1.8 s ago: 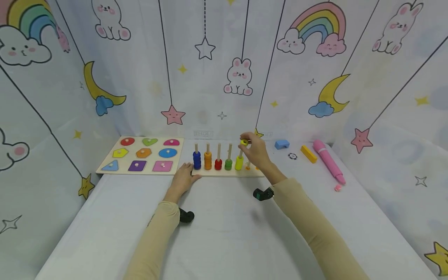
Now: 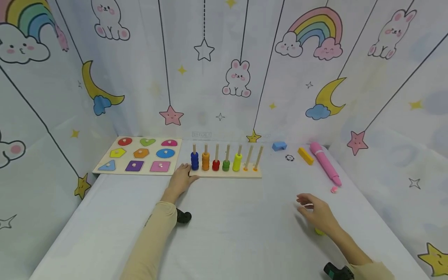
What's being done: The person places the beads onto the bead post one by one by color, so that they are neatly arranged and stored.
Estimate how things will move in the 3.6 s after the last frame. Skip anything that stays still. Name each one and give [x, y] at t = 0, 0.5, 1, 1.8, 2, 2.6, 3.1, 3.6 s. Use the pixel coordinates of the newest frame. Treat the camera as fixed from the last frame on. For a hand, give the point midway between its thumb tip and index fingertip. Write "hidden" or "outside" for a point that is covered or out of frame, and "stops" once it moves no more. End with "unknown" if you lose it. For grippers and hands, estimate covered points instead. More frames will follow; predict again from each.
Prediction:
yellow wooden bead: [318, 232] [318, 232] [317, 227] [318, 225] [307, 217] [259, 176] [243, 148] hidden
right hand: [300, 203] [310, 220] [305, 219] [318, 225] [307, 215] [259, 174] [244, 145] unknown

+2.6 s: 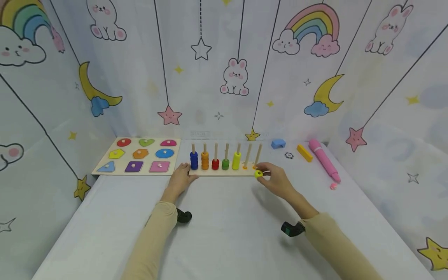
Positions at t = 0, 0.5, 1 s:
yellow wooden bead: [258, 174] [241, 147] hidden
right hand: [258, 172] [243, 144] unknown

